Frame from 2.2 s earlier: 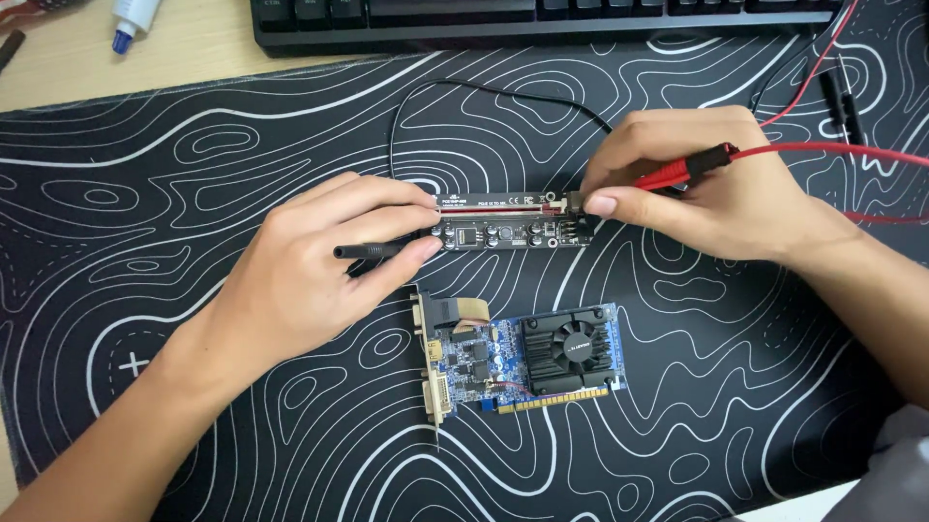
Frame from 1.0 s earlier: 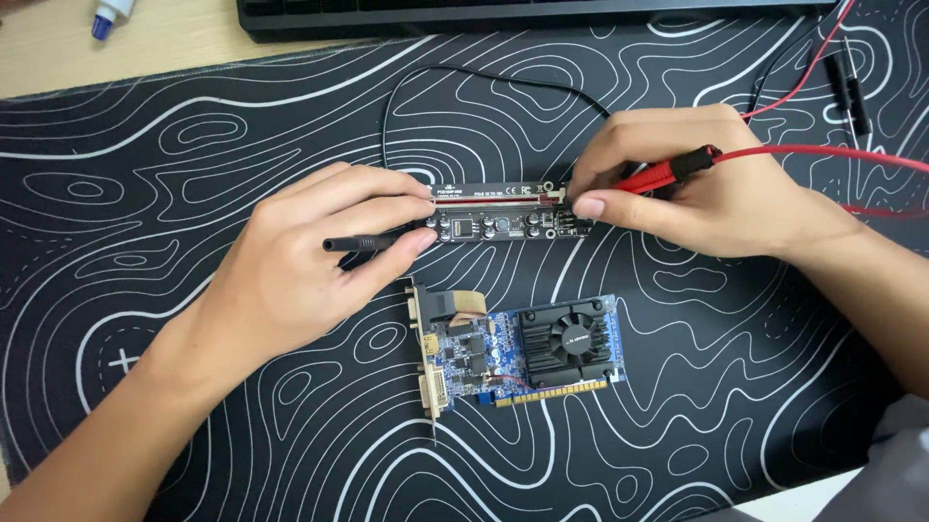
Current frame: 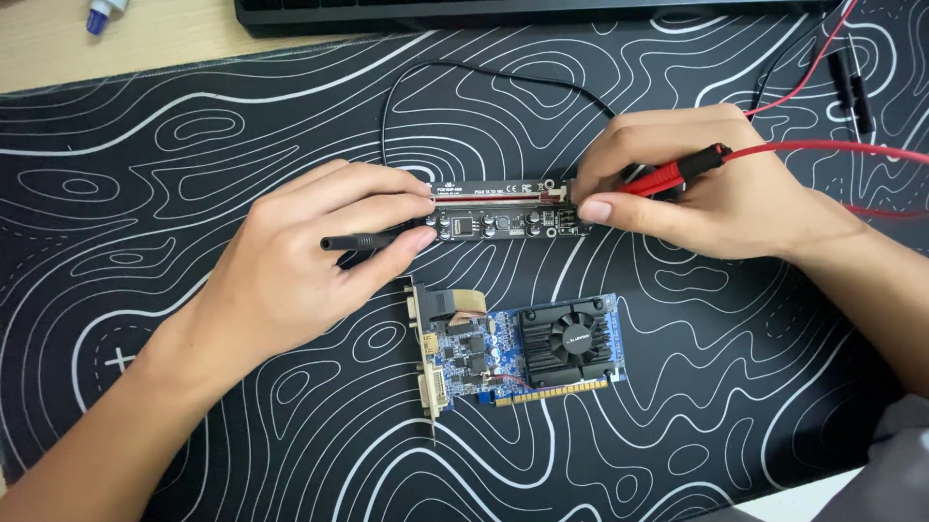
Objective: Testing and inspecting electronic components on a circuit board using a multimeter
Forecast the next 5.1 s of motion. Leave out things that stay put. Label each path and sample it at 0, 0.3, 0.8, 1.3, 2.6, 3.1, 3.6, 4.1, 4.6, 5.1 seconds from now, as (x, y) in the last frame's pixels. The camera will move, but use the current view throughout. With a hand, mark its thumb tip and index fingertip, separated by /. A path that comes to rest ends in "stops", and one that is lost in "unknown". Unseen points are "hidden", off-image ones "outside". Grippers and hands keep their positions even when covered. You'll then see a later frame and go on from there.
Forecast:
black PCIe riser board with red slot: (504, 209) (501, 210) (498, 211) (466, 207) (464, 206) (472, 198) (477, 185) stops
blue graphics card with black fan: (517, 349) (517, 349) (517, 349) (517, 349) (517, 349) (517, 349) (511, 359) (503, 361) (491, 300) (503, 302)
red multimeter probe: (660, 178) (655, 183) (659, 180) (664, 114) (565, 146) stops
black multimeter probe: (367, 241) (366, 241) (363, 242) (287, 176) (323, 222) (343, 265) (323, 252) (302, 237) stops
left hand: (427, 235)/(432, 210) (429, 233)/(434, 211) (427, 234)/(432, 212) (340, 152)/(381, 180) (383, 191)/(352, 155) (390, 277)/(381, 162) (358, 256)/(407, 216) (498, 356)/(527, 322) (483, 298)/(500, 236) (492, 299)/(504, 228)
right hand: (581, 208)/(584, 209) (576, 214)/(583, 215) (576, 210)/(584, 213) (602, 132)/(640, 149) (547, 244)/(517, 191) (553, 234)/(528, 181) (591, 400)/(559, 302) (591, 374)/(537, 257) (628, 213)/(671, 237) outside/(877, 385)

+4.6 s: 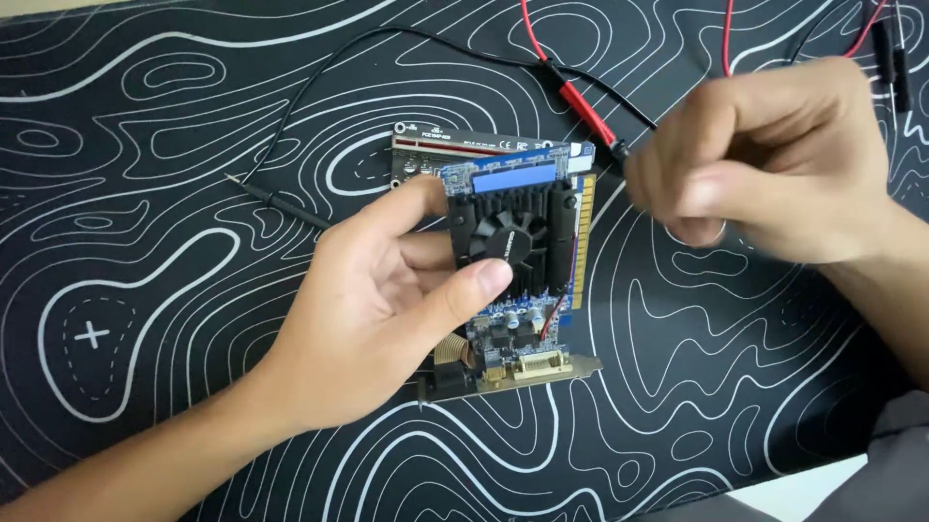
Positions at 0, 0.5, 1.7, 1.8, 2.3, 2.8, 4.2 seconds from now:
blue graphics card with black fan: (511, 278) (517, 282) (512, 274) (511, 275) (512, 271) (517, 273) (468, 226)
left hand: (502, 276)/(519, 207) (508, 277)/(522, 198) (498, 265)/(520, 188) (498, 265)/(521, 193) (503, 269)/(525, 203) (509, 282)/(521, 269) (456, 230)/(473, 201)
right hand: (664, 185)/(710, 214) outside (680, 181)/(684, 224) (685, 193)/(710, 232) (611, 167)/(595, 173) (594, 186)/(599, 195) (562, 273)/(561, 262)

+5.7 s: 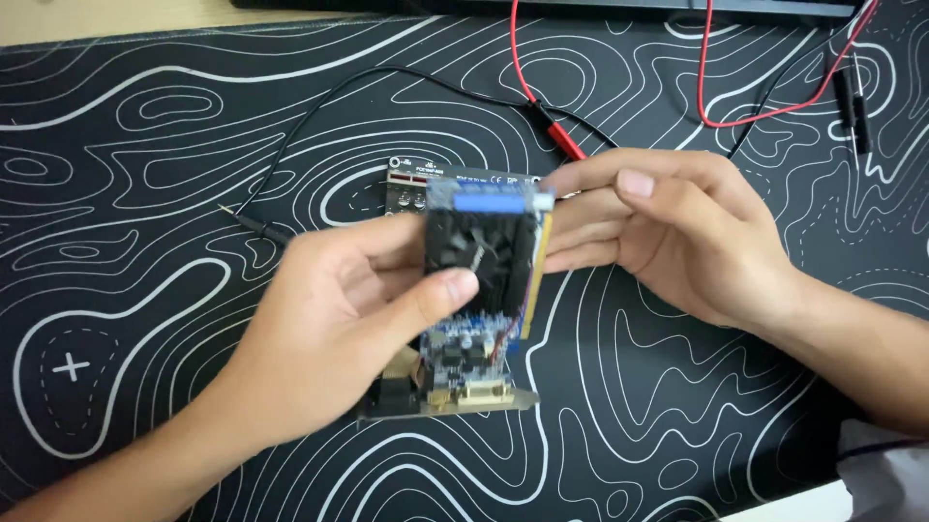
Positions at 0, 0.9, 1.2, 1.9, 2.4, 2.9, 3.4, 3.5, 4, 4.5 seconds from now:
black PCIe riser board with red slot: (462, 174) (462, 174) (462, 174) (591, 123) (700, 91) (692, 114) (685, 134) (681, 137) (698, 151) (694, 149)
blue graphics card with black fan: (476, 297) (418, 236) (424, 244) (419, 262) (427, 251) (426, 261) (431, 266) stops
left hand: (469, 284)/(498, 227) (381, 198)/(412, 158) (387, 197)/(419, 159) (390, 224)/(418, 188) (388, 210)/(424, 178) (389, 228)/(423, 198) (394, 228)/(424, 195) (394, 225)/(424, 194) (398, 223)/(432, 187) (401, 226)/(433, 190)
right hand: (619, 182)/(542, 191) (593, 153)/(613, 171) (556, 273)/(556, 138) (670, 61)/(619, 37) outside/(597, 76) (685, 66)/(573, 73) (629, 137)/(579, 136) (635, 127)/(599, 144) (632, 147)/(630, 170) (628, 158)/(614, 178)

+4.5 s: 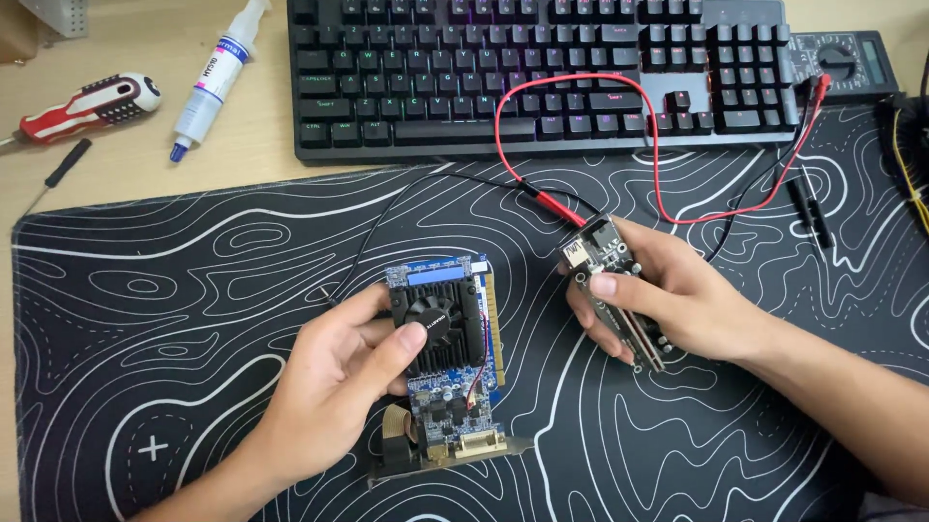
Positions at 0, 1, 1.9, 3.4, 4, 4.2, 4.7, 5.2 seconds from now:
black PCIe riser board with red slot: (618, 294) hidden (621, 251) (587, 290) (567, 283) (563, 302) (582, 276) (575, 290)
blue graphics card with black fan: (446, 364) (453, 361) (519, 328) (515, 338) (503, 333) stops
left hand: (419, 333)/(445, 300) (426, 334)/(451, 303) (504, 297)/(526, 262) (523, 329)/(532, 286) (513, 321)/(523, 278) (514, 325)/(525, 283) (509, 318)/(520, 270) (506, 315)/(521, 268)

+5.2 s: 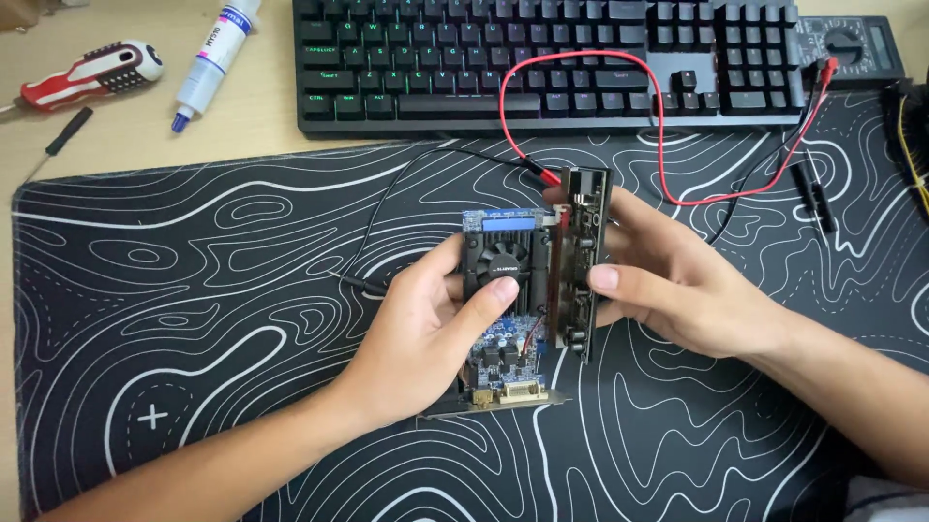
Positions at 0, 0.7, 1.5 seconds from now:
left hand: (511, 286)/(526, 241) (526, 311)/(526, 249) (518, 301)/(520, 246)
right hand: (594, 272)/(550, 190) (593, 273)/(547, 203) (578, 315)/(527, 241)

